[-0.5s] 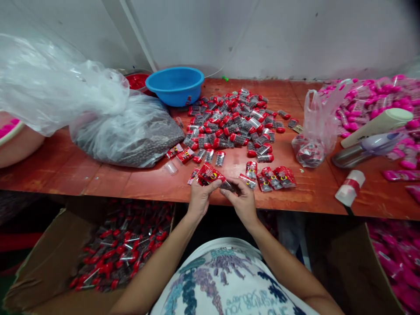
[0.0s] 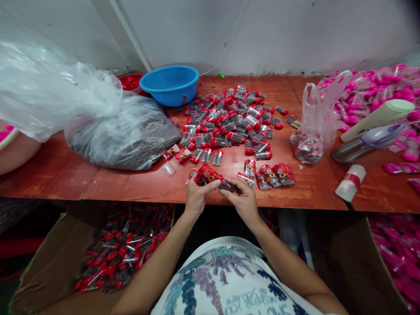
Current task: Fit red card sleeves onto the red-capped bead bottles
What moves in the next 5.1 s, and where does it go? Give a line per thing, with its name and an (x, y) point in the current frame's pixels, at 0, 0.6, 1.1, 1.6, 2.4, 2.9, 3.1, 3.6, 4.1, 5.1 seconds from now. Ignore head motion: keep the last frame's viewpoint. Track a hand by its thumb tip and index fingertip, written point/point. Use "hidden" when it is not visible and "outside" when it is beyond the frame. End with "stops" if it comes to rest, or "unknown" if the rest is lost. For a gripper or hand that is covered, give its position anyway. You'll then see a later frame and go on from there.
stack of red card sleeves: (205, 177) (209, 176) (210, 175) (210, 176) (211, 178) (209, 176) (209, 179) (209, 179) (202, 185) (197, 181)
red-capped bead bottle: (226, 186) (229, 187) (228, 191) (228, 187) (231, 187) (229, 184) (229, 186) (230, 175) (225, 175) (225, 175)
left hand: (219, 182)/(213, 178) (223, 183)/(214, 170) (225, 183)/(217, 177) (223, 181)/(216, 176) (225, 187)/(218, 173) (221, 181)/(217, 175) (221, 181)/(216, 175) (218, 181)/(213, 175) (209, 186)/(207, 181) (204, 182)/(202, 177)
right hand: (223, 191)/(223, 180) (225, 192)/(225, 180) (223, 196)/(224, 187) (223, 193)/(223, 181) (224, 191)/(228, 181) (221, 191)/(227, 177) (222, 192)/(225, 176) (232, 183)/(231, 175) (248, 131)/(254, 126) (241, 149)/(234, 135)

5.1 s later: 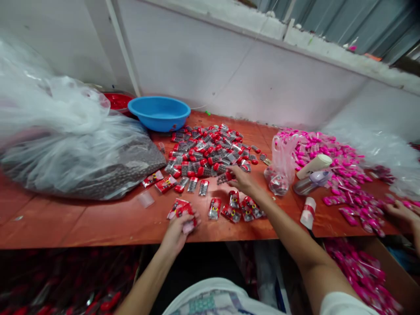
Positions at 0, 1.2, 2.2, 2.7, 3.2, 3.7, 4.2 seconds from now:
stack of red card sleeves: (186, 215) (192, 213) (191, 226) (198, 220) (198, 219) (192, 213) (196, 214)
red-capped bead bottle: (227, 177) (211, 205) (223, 213) (218, 212) (218, 210) (215, 221) (217, 218)
left hand: (194, 216)/(191, 210) (204, 211)/(201, 210) (200, 223)/(196, 218) (208, 217)/(203, 211) (210, 217)/(204, 211) (201, 209)/(196, 208) (205, 210)/(199, 208)
right hand: (230, 182)/(226, 169) (211, 217)/(209, 189) (217, 228)/(223, 199) (210, 221)/(212, 201) (212, 218)/(213, 198) (212, 227)/(214, 211) (213, 222)/(216, 209)

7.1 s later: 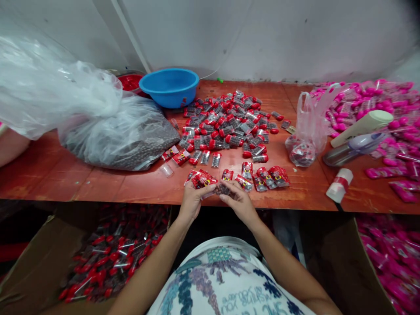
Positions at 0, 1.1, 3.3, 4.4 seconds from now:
stack of red card sleeves: (203, 180) hidden (238, 197) (209, 184)
red-capped bead bottle: (223, 189) (250, 181) hidden hidden
right hand: (219, 196)/(219, 181) (252, 191)/(260, 173) (258, 216)/(260, 220) (226, 181)/(220, 173)

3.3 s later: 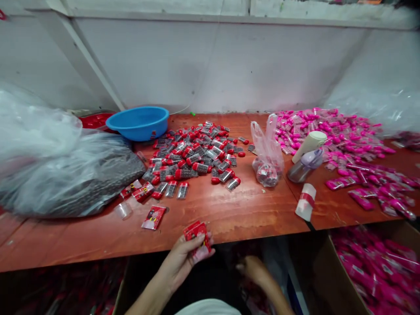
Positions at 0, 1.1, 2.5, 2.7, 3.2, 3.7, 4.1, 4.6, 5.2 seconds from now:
stack of red card sleeves: (198, 238) (164, 227) (168, 222) (168, 220) (165, 218) (161, 218) (163, 214) (171, 211) (173, 217)
red-capped bead bottle: hidden hidden (194, 218) (196, 216) (194, 221) (189, 226) (189, 226) (196, 221) (194, 222)
left hand: (207, 238)/(205, 231) (171, 223)/(171, 217) (176, 212)/(174, 211) (175, 213)/(172, 211) (176, 217)/(174, 211) (176, 220)/(172, 219) (177, 221)/(174, 214) (183, 219)/(180, 212) (187, 223)/(185, 218)
right hand: (233, 257)/(236, 262) (185, 219)/(179, 210) (190, 229)/(194, 207) (192, 227)/(196, 206) (187, 230)/(191, 213) (183, 234)/(185, 218) (184, 233)/(186, 219) (188, 229)/(190, 217) (191, 227)/(198, 212)

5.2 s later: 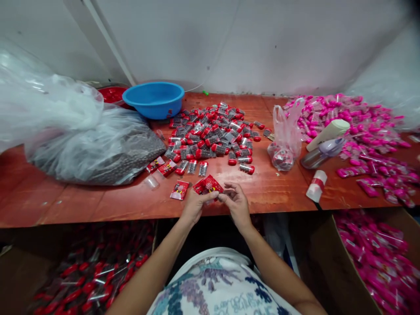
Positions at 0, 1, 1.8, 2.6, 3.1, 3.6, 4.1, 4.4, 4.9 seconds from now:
stack of red card sleeves: (205, 186) (202, 190) (199, 195) (199, 194) (195, 190) (197, 189) (200, 189) (200, 191) (203, 191)
red-capped bead bottle: (221, 192) (240, 188) stops
red-capped bead bottle: hidden hidden hidden (222, 183) (206, 201) (210, 195) (223, 190) (223, 191) (230, 185)
left hand: (218, 192)/(214, 188) (212, 188)/(208, 184) (206, 191)/(202, 190) (204, 191)/(199, 188) (203, 185)/(201, 188) unknown
right hand: (221, 195)/(225, 184) (214, 192)/(210, 183) (233, 151)/(234, 148) (216, 187)/(217, 179) (202, 211)/(202, 192) (206, 203)/(204, 186) (211, 195)/(217, 189) (212, 194)/(217, 190) (221, 188)/(224, 181)

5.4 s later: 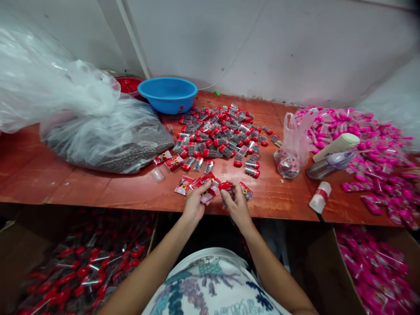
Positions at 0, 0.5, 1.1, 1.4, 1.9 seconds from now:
left hand: (212, 182)/(209, 181) (216, 186)/(211, 180) (220, 194)/(211, 180) (219, 195)/(212, 185) (211, 190)/(204, 183)
right hand: (223, 192)/(225, 184) (221, 195)/(224, 184) (221, 198)/(221, 189) (220, 200)/(220, 190) (217, 200)/(218, 191)

